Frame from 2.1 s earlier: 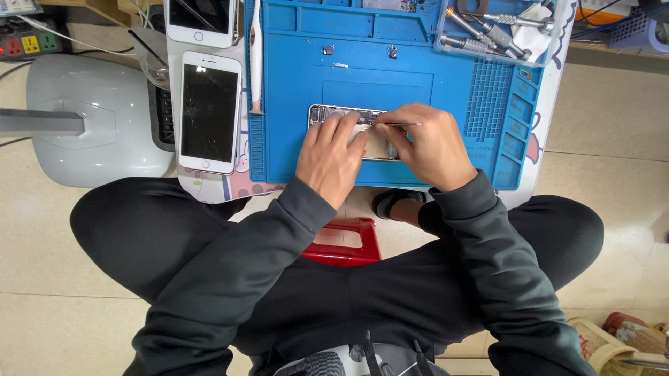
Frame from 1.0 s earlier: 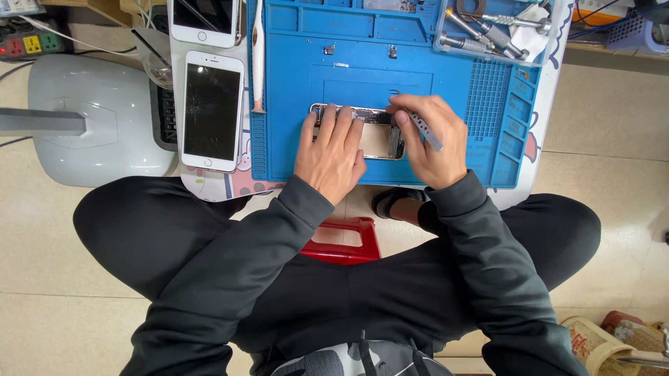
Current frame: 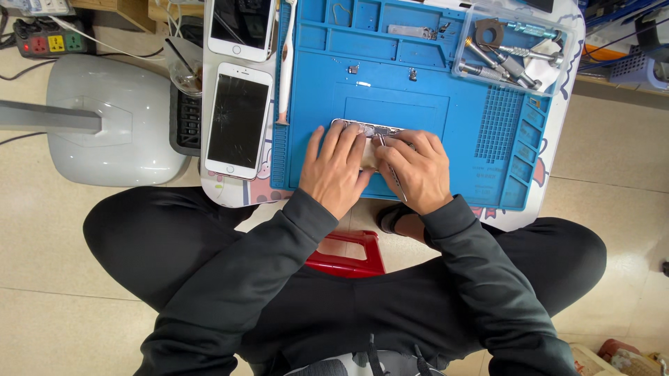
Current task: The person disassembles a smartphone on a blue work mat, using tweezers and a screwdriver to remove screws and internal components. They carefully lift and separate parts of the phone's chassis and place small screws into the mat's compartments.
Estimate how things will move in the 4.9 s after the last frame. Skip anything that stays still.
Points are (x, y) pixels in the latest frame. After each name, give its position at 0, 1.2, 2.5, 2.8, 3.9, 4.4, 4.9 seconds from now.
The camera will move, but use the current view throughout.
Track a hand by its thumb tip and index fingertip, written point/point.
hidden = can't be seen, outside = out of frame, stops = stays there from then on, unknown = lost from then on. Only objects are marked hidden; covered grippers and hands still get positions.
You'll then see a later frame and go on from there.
curved metal tweezers: (392, 170) (381, 174) (386, 183) (386, 175) (520, 148) (577, 118) (520, 112)
left hand: (372, 168)/(362, 137) (357, 183)/(337, 144) (373, 187)/(365, 144) (375, 185)/(370, 141) (386, 173)/(377, 142) (381, 171)/(374, 132) (378, 174)/(372, 140)
right hand: (383, 152)/(377, 153) (374, 152)/(374, 153) (384, 166)/(382, 164) (382, 160)/(379, 161) (507, 125)/(509, 119) (555, 105)/(560, 90) (495, 109)/(498, 102)

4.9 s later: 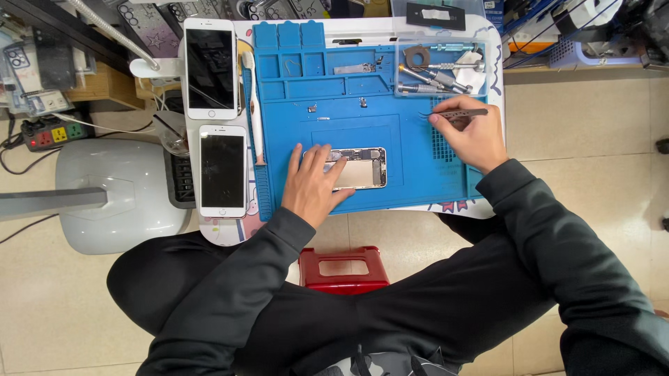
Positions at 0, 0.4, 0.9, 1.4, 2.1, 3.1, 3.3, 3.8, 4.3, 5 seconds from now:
opened smartphone chassis: (345, 169) (346, 169) (347, 168) (356, 155) (358, 168) (362, 171) stops
curved metal tweezers: (455, 114) (440, 120) (438, 120) (437, 120) (436, 120) (435, 119) (435, 119) (434, 121) (411, 137) (400, 147)
left hand: (353, 190)/(341, 161) (323, 194)/(312, 149) (321, 194)/(311, 152) (330, 160)/(323, 127) (339, 134)/(344, 127) (365, 164)/(353, 137) (365, 163)/(356, 140) (365, 162)/(363, 141) stops
right hand: (434, 115)/(435, 109) (424, 122)/(421, 115) (423, 121)/(421, 116) (423, 120)/(419, 116) (424, 121)/(420, 114) (420, 120)/(416, 116) (420, 120)/(416, 116) (419, 122)/(415, 115) (395, 137)/(392, 134) (385, 143)/(382, 144)

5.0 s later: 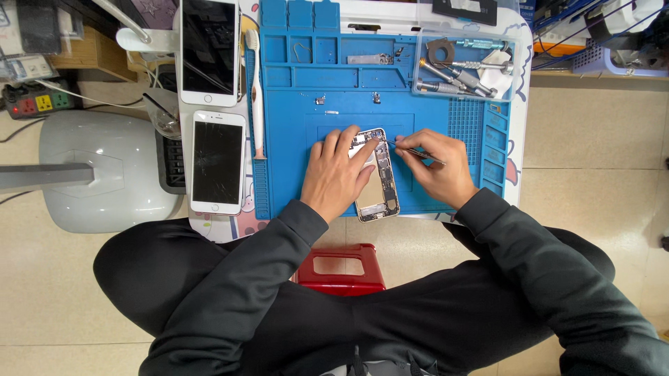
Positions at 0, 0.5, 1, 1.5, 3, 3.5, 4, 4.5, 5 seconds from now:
curved metal tweezers: (415, 153) (418, 154) (417, 153) (414, 152) (460, 134) stops
thick silver precision screwdriver: hidden hidden hidden hidden (472, 80) (488, 115) (436, 131) (423, 130) (419, 129)
left hand: (372, 165)/(375, 142) (372, 165)/(375, 141) (372, 165)/(376, 141) (372, 165)/(376, 141) (357, 157)/(376, 140) (408, 225)/(388, 157) (369, 223)/(380, 165) (385, 204)/(378, 144) (382, 200)/(376, 145)
right hand: (399, 147)/(396, 148) (400, 146)/(398, 149) (402, 147)/(400, 148) (402, 147)/(398, 148) (466, 78)/(471, 73) (467, 106)/(472, 102) (418, 132)/(424, 128) (403, 131)/(406, 127) (398, 132)/(402, 128)

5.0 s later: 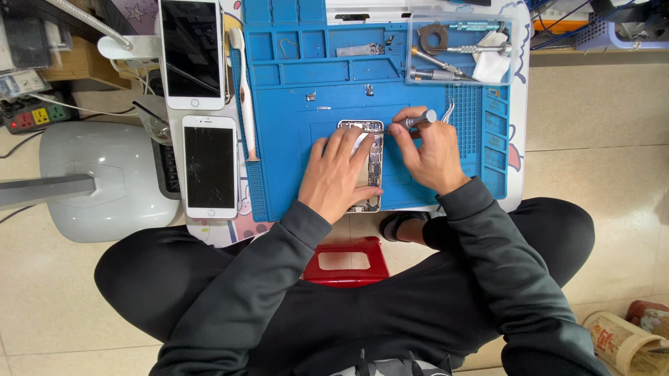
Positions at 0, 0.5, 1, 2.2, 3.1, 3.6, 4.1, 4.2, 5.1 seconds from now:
thick silver precision screwdriver: (413, 121) (412, 123) (410, 125) (394, 130) (398, 125) (400, 123) hidden hidden hidden

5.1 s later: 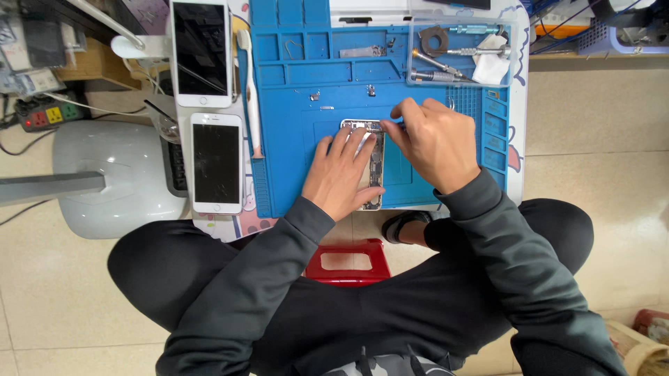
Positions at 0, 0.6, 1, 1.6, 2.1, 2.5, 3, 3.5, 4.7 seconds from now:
thick silver precision screwdriver: hidden (397, 138) (404, 135) (407, 128) (405, 128) (407, 127) (406, 126) (403, 127) (392, 128)
right hand: (392, 121)/(400, 117) (387, 136)/(398, 115) (389, 132)/(394, 127) (391, 131)/(395, 126) (390, 130)/(394, 126) (391, 129)/(395, 125) (391, 128)/(396, 124) (389, 129)/(395, 124) (392, 118)/(385, 110)

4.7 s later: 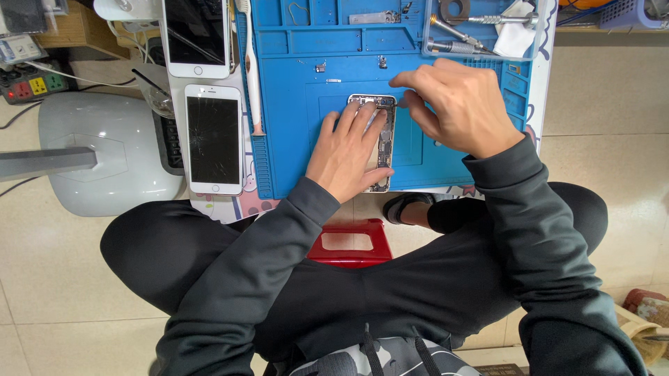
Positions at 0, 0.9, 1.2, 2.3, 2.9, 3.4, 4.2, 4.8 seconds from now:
curved metal tweezers: (463, 102) (463, 102) (463, 102) (463, 102) (463, 102) (463, 102) (455, 108) (439, 91)
thick silver precision screwdriver: (408, 102) hidden hidden (495, 30) (487, 33) stops
left hand: (395, 171)/(382, 112) (394, 172)/(381, 112) (394, 171)/(381, 111) (393, 151)/(382, 109) (385, 147)/(367, 106) (374, 157)/(360, 118) (389, 153)/(373, 105) (388, 157)/(377, 102)
right hand: (405, 92)/(398, 83) (402, 87)/(401, 80) (403, 82)/(403, 78) (506, 39)/(507, 21) (501, 41)/(499, 29) (416, 130)/(414, 117) (457, 103)/(469, 109) (439, 98)/(443, 74)

